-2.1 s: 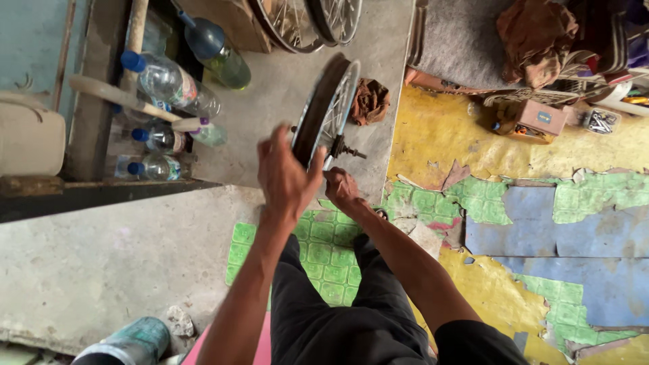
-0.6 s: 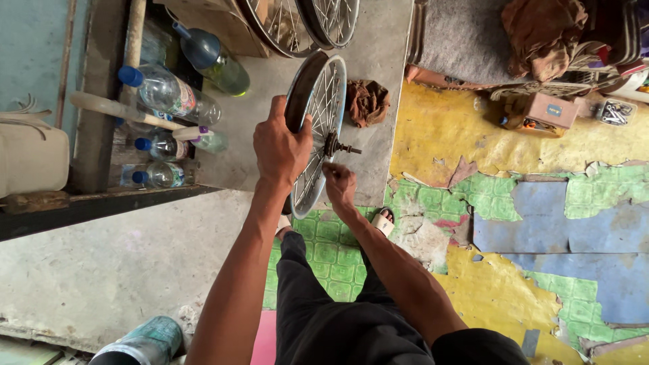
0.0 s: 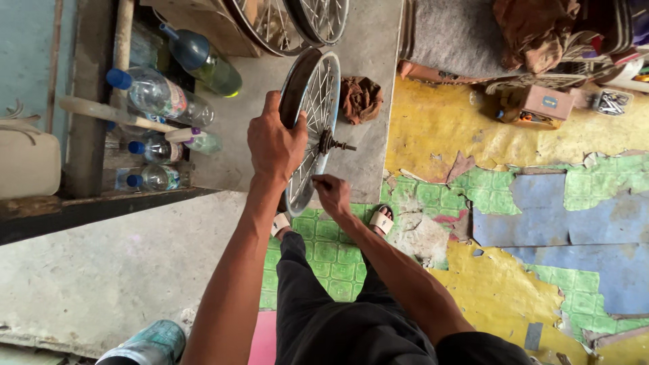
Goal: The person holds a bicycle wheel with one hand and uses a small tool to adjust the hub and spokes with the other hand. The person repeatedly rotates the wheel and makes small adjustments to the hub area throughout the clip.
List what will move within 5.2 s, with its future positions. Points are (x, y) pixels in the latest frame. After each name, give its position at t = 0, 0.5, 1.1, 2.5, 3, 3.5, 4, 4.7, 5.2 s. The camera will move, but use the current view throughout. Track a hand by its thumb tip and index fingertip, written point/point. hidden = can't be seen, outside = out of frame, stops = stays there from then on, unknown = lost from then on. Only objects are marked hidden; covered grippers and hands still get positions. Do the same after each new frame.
small dark hand tool: (314, 179) (290, 206) (290, 205) hidden hidden hidden hidden hidden hidden
right hand: (314, 179)/(312, 174) (303, 203)/(292, 196) (304, 200)/(292, 193) (310, 178)/(298, 175) (319, 172)/(306, 167) (315, 172)/(299, 168) (316, 172)/(306, 163) (309, 170)/(294, 166) (311, 172)/(303, 169)

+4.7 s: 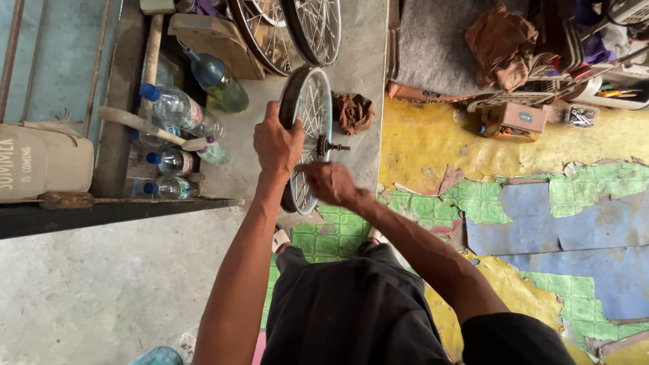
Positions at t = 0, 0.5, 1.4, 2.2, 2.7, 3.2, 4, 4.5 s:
small spoked bicycle wheel with pale blue rim: (306, 139) (306, 139) (310, 139) (320, 140) stops
small dark hand tool: hidden hidden (319, 162) (313, 178) (328, 154) (313, 157) (308, 158) (321, 151)
left hand: (299, 119)/(284, 110) (298, 119)/(283, 110) (306, 119)/(290, 110) (320, 124)/(305, 115) (326, 115)/(303, 113) (322, 112)/(306, 119) (327, 108)/(310, 112) (324, 106)/(304, 107)
right hand: (311, 179)/(296, 176) (312, 182)/(304, 179) (319, 163)/(313, 167) (315, 172)/(318, 178) (327, 157)/(322, 158) (318, 160)/(310, 155) (309, 160)/(308, 162) (321, 166)/(317, 146)

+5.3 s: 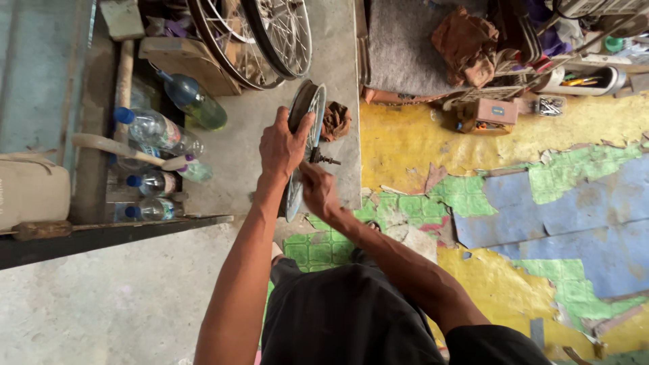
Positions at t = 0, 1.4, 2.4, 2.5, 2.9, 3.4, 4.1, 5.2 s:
small dark hand tool: (302, 165) (304, 156) (302, 161) (303, 164) (296, 167) (286, 164) (301, 142) (312, 137)
left hand: (311, 115)/(291, 117) (307, 104)/(286, 108) (314, 120)/(294, 121) (317, 123)/(295, 123) (313, 123)/(292, 123) (295, 117)/(278, 123) (303, 113)/(283, 119) (302, 110)/(284, 117)
right hand: (307, 177)/(301, 169) (303, 174)/(298, 151) (304, 165)/(294, 162) (303, 174)/(296, 168) (296, 177)/(294, 176) (295, 177)/(284, 156) (302, 150)/(297, 137) (317, 149)/(312, 138)

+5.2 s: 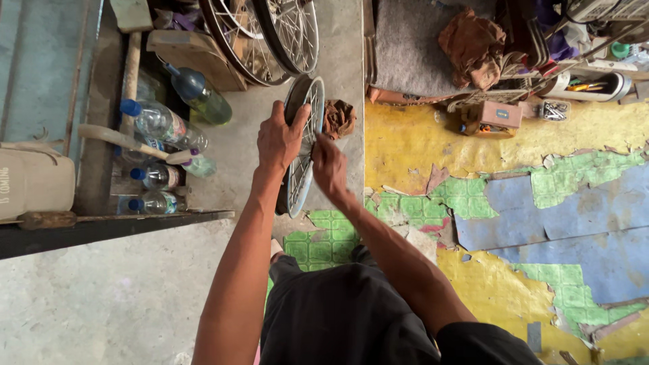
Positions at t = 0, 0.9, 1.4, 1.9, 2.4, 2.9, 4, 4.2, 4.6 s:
small dark hand tool: (316, 135) (316, 114) (319, 113) (317, 141) (310, 142) (311, 140) (319, 142) (305, 147) (304, 143)
left hand: (308, 107)/(289, 114) (304, 112)/(287, 119) (308, 112)/(290, 121) (312, 114)/(293, 115) (309, 117)/(290, 118) (306, 118)/(288, 121) (294, 120)/(277, 127) stops
right hand: (320, 147)/(317, 135) (320, 121)/(309, 119) (325, 126)/(315, 121) (329, 143)/(312, 139) (326, 147)/(308, 137) (323, 142)/(305, 137) (324, 149)/(318, 136) (311, 149)/(304, 147) (312, 143)/(307, 137)

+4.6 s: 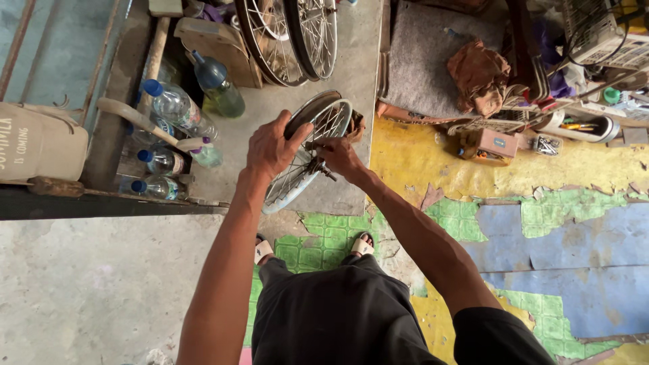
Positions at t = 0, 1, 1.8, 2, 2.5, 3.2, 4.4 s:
small dark hand tool: (310, 146) (325, 126) (327, 129) (319, 149) (328, 138) (332, 138) (325, 139)
left hand: (309, 124)/(291, 127) (320, 121)/(299, 126) (326, 120)/(306, 125) (318, 118)/(301, 126) (321, 134)/(297, 132) (310, 129)/(306, 121) (328, 128)/(306, 130)
right hand: (318, 147)/(314, 141) (326, 131)/(321, 124) (324, 138)/(319, 139) (322, 154)/(315, 146) (344, 148)/(322, 135) (336, 145)/(333, 130) (324, 143)/(320, 141)

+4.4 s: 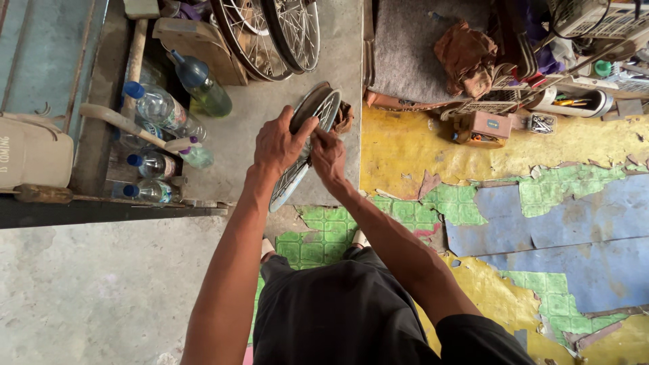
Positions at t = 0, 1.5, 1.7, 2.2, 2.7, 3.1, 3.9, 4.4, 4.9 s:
small dark hand tool: (315, 132) (329, 119) (327, 127) (330, 117) (322, 139) (337, 135) (323, 141) (331, 119) (320, 120)
right hand: (315, 136)/(310, 135) (322, 120)/(322, 129) (320, 129)/(324, 122) (325, 121)/(327, 124) (322, 139)/(319, 134) (345, 134)/(335, 128) (317, 145)/(315, 143) (333, 130)/(330, 118) (320, 128)/(315, 120)

